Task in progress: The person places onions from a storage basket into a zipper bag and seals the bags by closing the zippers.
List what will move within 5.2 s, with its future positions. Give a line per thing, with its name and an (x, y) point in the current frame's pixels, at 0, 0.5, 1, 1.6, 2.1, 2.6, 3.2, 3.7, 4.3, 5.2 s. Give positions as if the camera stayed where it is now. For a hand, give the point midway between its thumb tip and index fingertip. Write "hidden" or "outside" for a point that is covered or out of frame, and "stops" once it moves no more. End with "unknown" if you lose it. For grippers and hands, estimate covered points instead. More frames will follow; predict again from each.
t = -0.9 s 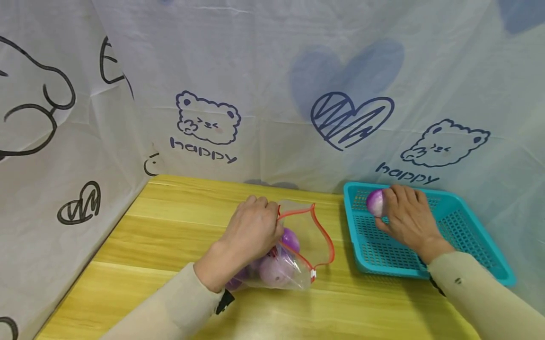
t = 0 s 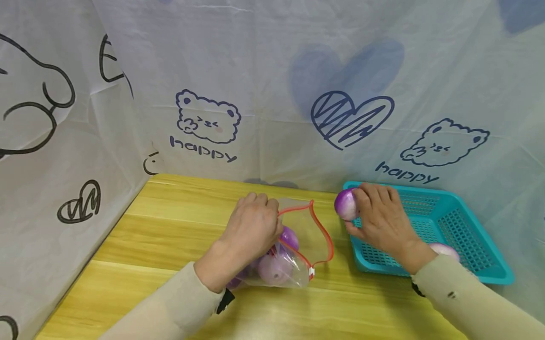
purple onion: (347, 205) (311, 218) (288, 217) stops
purple onion: (442, 256) (442, 256) (442, 256) (442, 256) (442, 256) (442, 256) (442, 256) (442, 256) (436, 248) (435, 240)
left hand: (272, 217) (271, 211) (271, 211) (265, 208) (267, 214) stops
right hand: (345, 204) (311, 218) (295, 218) (314, 215) (338, 212) (374, 218) (411, 234) (432, 235) (434, 235) (423, 237)

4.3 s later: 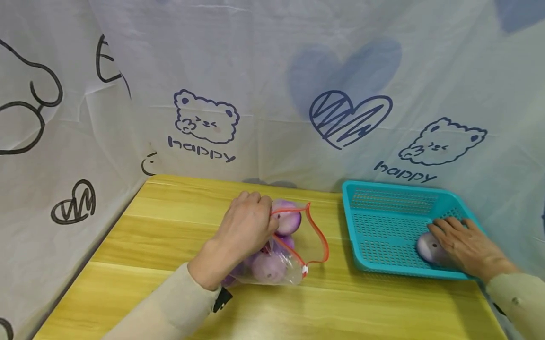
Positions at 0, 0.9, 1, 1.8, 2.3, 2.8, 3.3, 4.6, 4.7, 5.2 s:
clear Toy Story zipper bag: (274, 247) (275, 248) (275, 248) (274, 248) (275, 248) (274, 248) (273, 246) (260, 242) stops
purple onion: (286, 218) (286, 218) (286, 218) (286, 218) (286, 218) (286, 218) (286, 218) (274, 214) (272, 214) (268, 209)
purple onion: (433, 247) (432, 240) (428, 239) (409, 222) (392, 217) (378, 212) (358, 207) (280, 243) (282, 244) (287, 244)
left hand: (268, 215) (268, 215) (268, 215) (269, 215) (268, 215) (267, 215) (266, 211) (256, 200) (254, 199) (251, 197)
right hand: (431, 233) (421, 236) (418, 234) (401, 223) (385, 218) (375, 213) (356, 208) (290, 236) (298, 234) (313, 234)

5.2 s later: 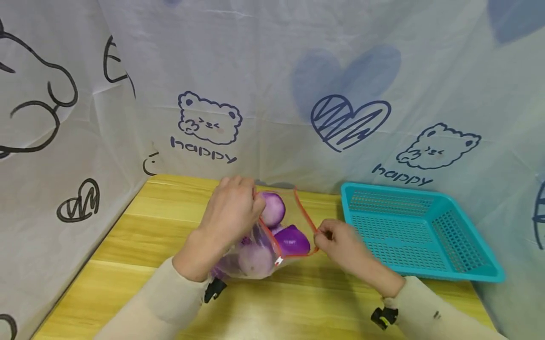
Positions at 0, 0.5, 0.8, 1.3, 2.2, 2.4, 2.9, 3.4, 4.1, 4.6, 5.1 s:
clear Toy Story zipper bag: (264, 238) (296, 219) (285, 234) (281, 233) (272, 233) (272, 234) (273, 248) (279, 250) (276, 245) (277, 246) (274, 230)
purple onion: (271, 209) (276, 194) (267, 203) (264, 205) (252, 209) (250, 213) (251, 238) (256, 245) (252, 230) (254, 233) (253, 225)
purple onion: (291, 242) (299, 219) (283, 227) (282, 228) (273, 233) (272, 236) (286, 236) (291, 239) (287, 228) (287, 232) (286, 221)
left hand: (254, 197) (259, 204) (257, 206) (260, 204) (246, 179) (240, 182) (220, 223) (229, 224) (224, 209) (228, 213) (221, 202)
right hand: (313, 233) (314, 180) (307, 191) (302, 193) (308, 233) (317, 239) (327, 221) (325, 221) (326, 214) (322, 221) (325, 212)

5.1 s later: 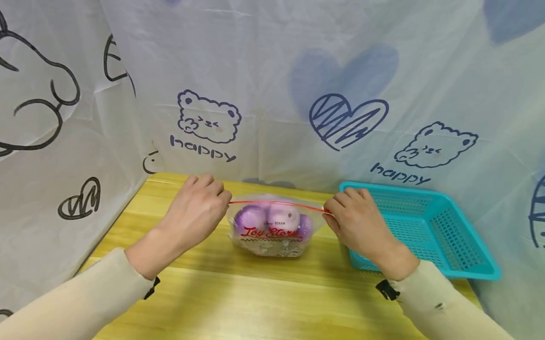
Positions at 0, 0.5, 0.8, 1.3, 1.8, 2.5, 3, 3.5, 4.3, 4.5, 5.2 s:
clear Toy Story zipper bag: (272, 228) (273, 231) (273, 230) (273, 230) (273, 230) (268, 231) (265, 232) stops
purple onion: (251, 222) (249, 222) (250, 221) (249, 219) (249, 219) (242, 220) (239, 221) stops
purple onion: (284, 218) (282, 220) (282, 220) (281, 218) (282, 218) (275, 218) (272, 221) (271, 220) (267, 219) (265, 219) (269, 221)
left hand: (220, 200) (221, 197) (221, 195) (223, 195) (222, 196) (218, 196) (217, 197) (213, 195) (208, 194) (209, 193) (220, 210)
right hand: (322, 210) (325, 205) (326, 204) (343, 200) (329, 204) (322, 208) (322, 219) (321, 217) stops

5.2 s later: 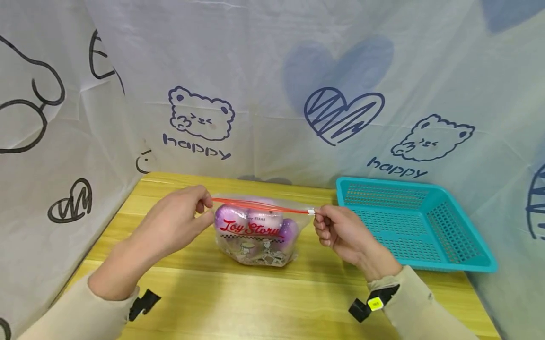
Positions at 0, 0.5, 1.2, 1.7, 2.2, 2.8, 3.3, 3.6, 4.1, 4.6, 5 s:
clear Toy Story zipper bag: (257, 231) (256, 229) (252, 227) (253, 227) (256, 226) (257, 227) (258, 219) (260, 221) (264, 222) stops
purple onion: (231, 220) (230, 220) (230, 219) (232, 218) (237, 223) (241, 230) (239, 225) stops
left hand: (214, 210) (290, 232) (309, 221) (309, 220) (308, 216) (312, 213) (300, 211) (293, 211) stops
right hand: (314, 213) (313, 214) (313, 222) (316, 221) (315, 215) (319, 210) (321, 204) (314, 203) (319, 208) (323, 208) (324, 207)

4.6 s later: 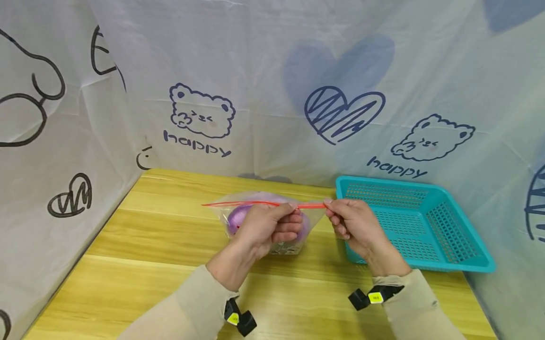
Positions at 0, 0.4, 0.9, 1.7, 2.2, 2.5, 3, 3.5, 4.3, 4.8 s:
clear Toy Story zipper bag: (265, 220) (266, 220) (267, 220) (274, 222) (282, 220) (285, 220) (287, 220) (284, 225) (251, 247) (253, 226)
purple onion: (240, 219) (241, 219) (241, 218) hidden hidden (272, 211) (270, 213) (264, 215) (227, 230) hidden
purple onion: hidden hidden hidden hidden (293, 213) (297, 212) (300, 212) (296, 213) (261, 228) hidden
left hand: (294, 207) (294, 207) (294, 207) (284, 204) (273, 201) (264, 197) (248, 192) (236, 192) (200, 196) (237, 198)
right hand: (322, 206) (323, 205) (323, 207) (328, 203) (334, 201) (340, 199) (346, 198) (342, 197) (306, 199) (294, 185)

